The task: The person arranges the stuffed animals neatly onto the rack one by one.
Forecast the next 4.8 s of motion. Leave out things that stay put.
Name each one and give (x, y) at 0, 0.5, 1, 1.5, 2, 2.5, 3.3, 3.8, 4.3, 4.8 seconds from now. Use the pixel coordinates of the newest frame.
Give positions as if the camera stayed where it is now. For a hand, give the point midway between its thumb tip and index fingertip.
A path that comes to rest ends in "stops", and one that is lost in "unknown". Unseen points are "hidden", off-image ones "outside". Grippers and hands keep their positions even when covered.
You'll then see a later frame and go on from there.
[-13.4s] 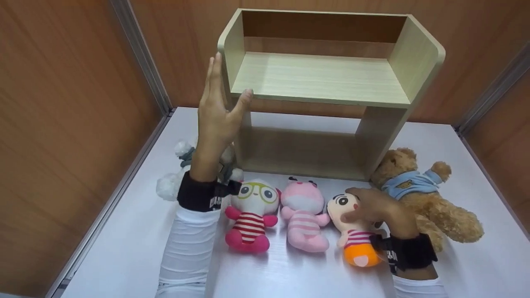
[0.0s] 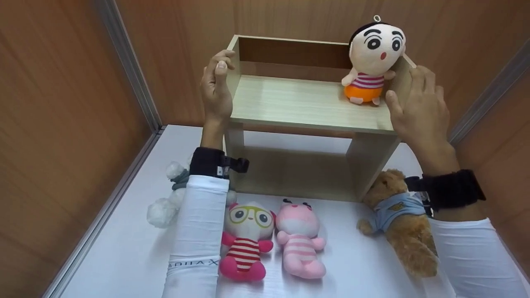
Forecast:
right hand: (396, 79) (392, 97) (375, 124) (339, 159) (308, 188) (296, 205) (291, 215) stops

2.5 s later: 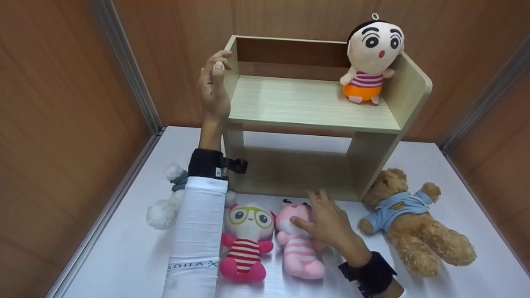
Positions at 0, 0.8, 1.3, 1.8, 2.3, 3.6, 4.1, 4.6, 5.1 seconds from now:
pink frog plush toy: (297, 238) (296, 239) (295, 239) (296, 239) (296, 239) (298, 237) (298, 238) (301, 233) (309, 222)
right hand: (295, 206) (291, 215) (290, 216) (290, 217) (290, 218) (293, 219) (293, 217) (298, 214) (306, 204)

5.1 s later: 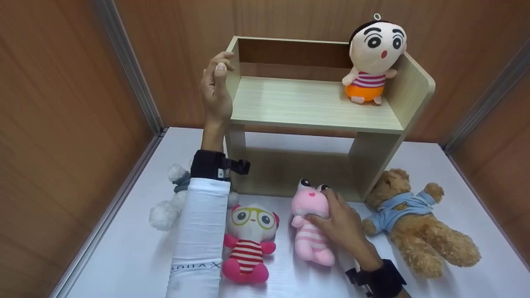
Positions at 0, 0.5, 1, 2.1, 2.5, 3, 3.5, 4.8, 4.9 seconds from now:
pink frog plush toy: (311, 223) (315, 212) (318, 204) (327, 192) (331, 187) (331, 183) (334, 171) (327, 153) (326, 150)
right hand: (308, 204) (314, 195) (320, 189) (330, 180) (335, 177) (335, 172) (339, 159) (333, 141) (333, 139)

